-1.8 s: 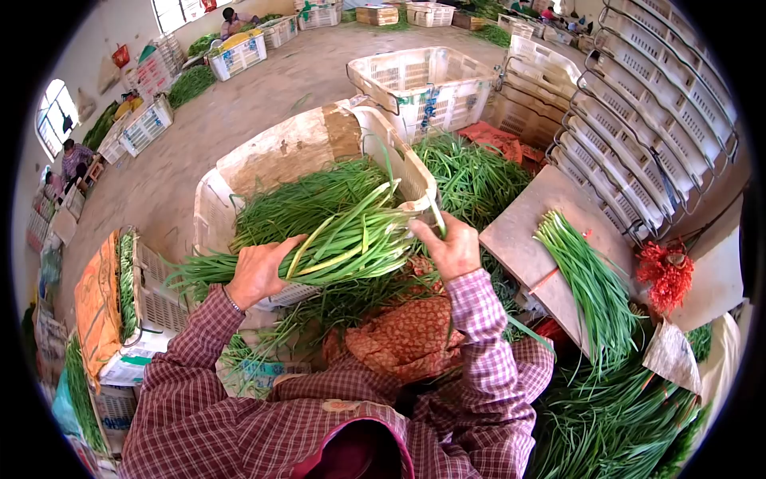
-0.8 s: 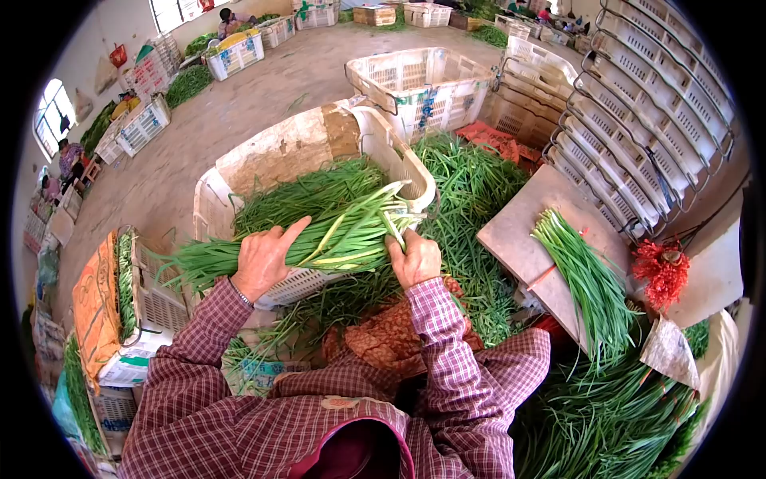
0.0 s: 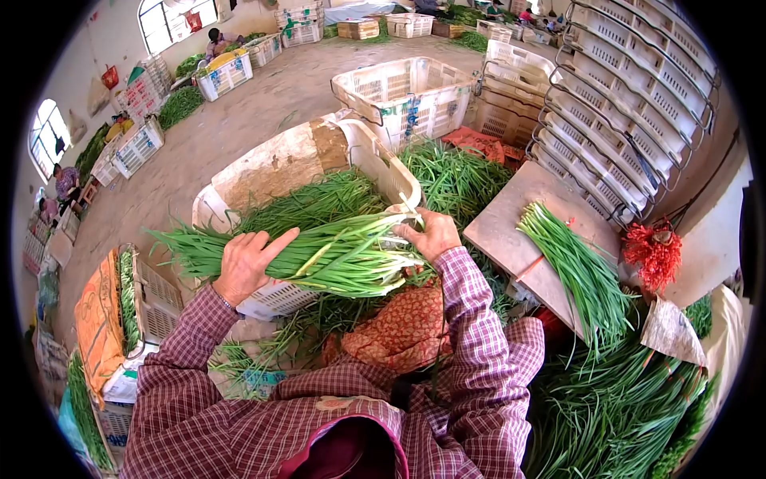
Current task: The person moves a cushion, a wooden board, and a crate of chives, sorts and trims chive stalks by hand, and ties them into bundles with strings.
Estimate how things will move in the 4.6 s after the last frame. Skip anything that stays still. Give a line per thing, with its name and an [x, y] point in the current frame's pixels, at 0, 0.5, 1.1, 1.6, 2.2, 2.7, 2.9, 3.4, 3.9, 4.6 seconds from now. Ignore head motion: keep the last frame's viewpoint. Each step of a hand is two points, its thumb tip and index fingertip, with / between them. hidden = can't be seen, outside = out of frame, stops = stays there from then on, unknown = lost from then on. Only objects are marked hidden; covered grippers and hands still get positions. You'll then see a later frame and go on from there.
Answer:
single chive stalk with white end: [431, 237] [442, 259] [459, 259] [426, 249] [413, 254] [420, 241] [465, 245] [448, 272] [445, 275] [437, 267]
left hand: [261, 260]/[295, 227] [265, 258]/[297, 227] [258, 257]/[289, 226] [257, 257]/[284, 224] [273, 254]/[304, 225] [284, 256]/[315, 225] [277, 259]/[307, 224] [280, 253]/[309, 216] [283, 258]/[302, 217] [280, 256]/[303, 216]
right hand: [397, 225]/[411, 213] [397, 244]/[413, 243] [427, 239]/[435, 239] [392, 239]/[394, 219] [373, 250]/[368, 237] [384, 212]/[387, 202] [423, 225]/[427, 218] [411, 250]/[418, 239] [407, 253]/[405, 237] [384, 245]/[398, 240]

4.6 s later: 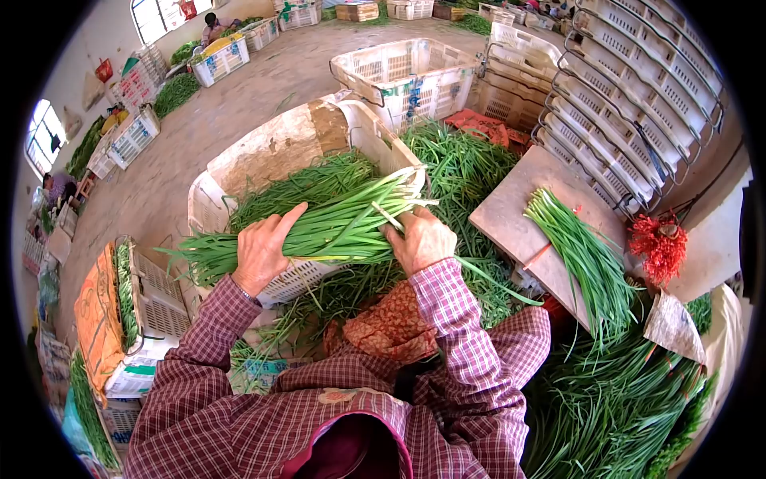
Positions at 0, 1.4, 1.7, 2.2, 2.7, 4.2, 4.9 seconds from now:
bunch of green chives: [314, 231] [364, 252] [374, 254] [399, 268] [345, 234] [328, 235] [333, 235]
single chive stalk with white end: [445, 255] [482, 249] [488, 250] [509, 274] [555, 266] [483, 258] [476, 239]
left hand: [278, 245]/[302, 202] [332, 273]/[341, 231] [331, 278]/[339, 238] [354, 304]/[368, 263] [324, 289]/[324, 251] stops
right hand: [389, 232]/[404, 226] [426, 228]/[429, 203] [430, 236]/[436, 215] [446, 239]/[453, 230] [536, 235]/[540, 226] [442, 207]/[457, 197] [449, 200]/[454, 195]

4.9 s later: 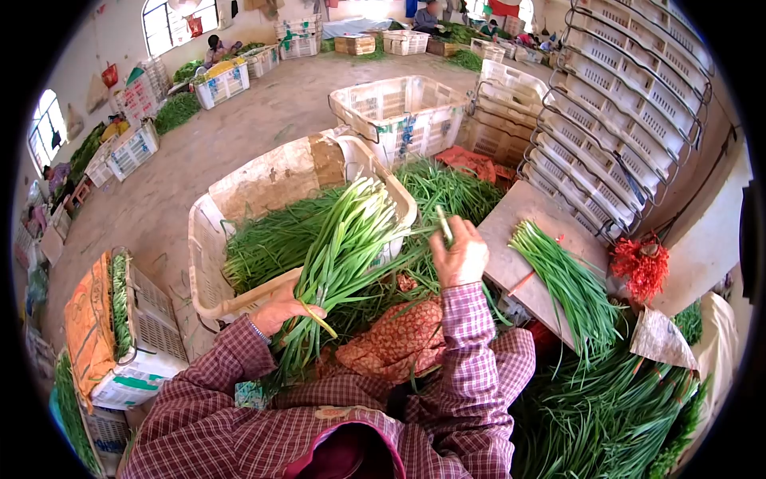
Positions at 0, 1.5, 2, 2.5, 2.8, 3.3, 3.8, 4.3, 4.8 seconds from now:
bunch of green chives: [335, 261] [310, 258] [301, 256] [292, 265] [294, 262] [316, 250] [421, 266] [469, 312] [478, 305]
single chive stalk with white end: [464, 266] [429, 282] [388, 318] [425, 285] [430, 269] [417, 285] [454, 291] hidden hidden
left hand: [324, 315]/[324, 278] [293, 316]/[311, 308] [285, 310]/[310, 306] [272, 307]/[282, 330] [277, 310]/[278, 333] [292, 315]/[323, 312] [405, 334]/[425, 324] [462, 380]/[471, 358] [474, 275]/[466, 240]
right hand: [441, 231]/[445, 227] [394, 250]/[408, 241] [333, 307]/[339, 299] [393, 245]/[399, 226] [407, 232]/[407, 230] [412, 238]/[400, 226] [483, 225]/[453, 219] [507, 282]/[463, 262] [491, 281]/[482, 255]

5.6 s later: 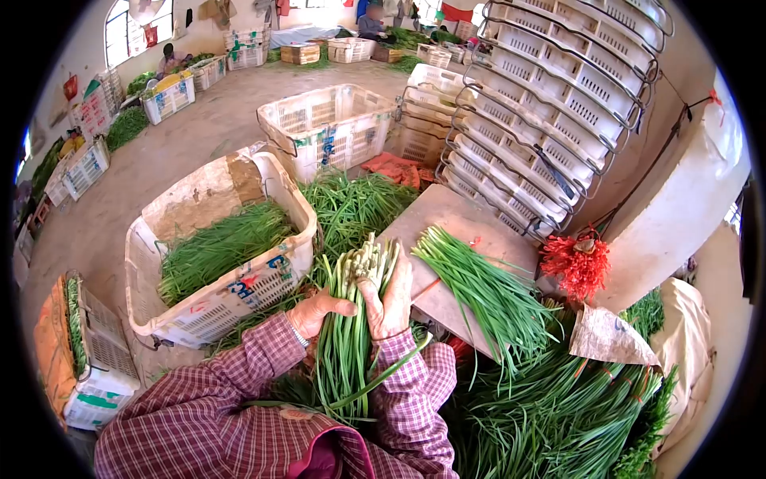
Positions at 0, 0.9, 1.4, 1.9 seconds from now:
bunch of green chives: [349, 323] [328, 343] [319, 334] [320, 349]
left hand: [353, 309]/[369, 277] [346, 321]/[359, 308] [332, 319]/[344, 292] [339, 334]/[345, 310]
right hand: [352, 280]/[402, 241] [334, 257]/[347, 254] [342, 254]/[363, 228] [338, 256]/[343, 249]

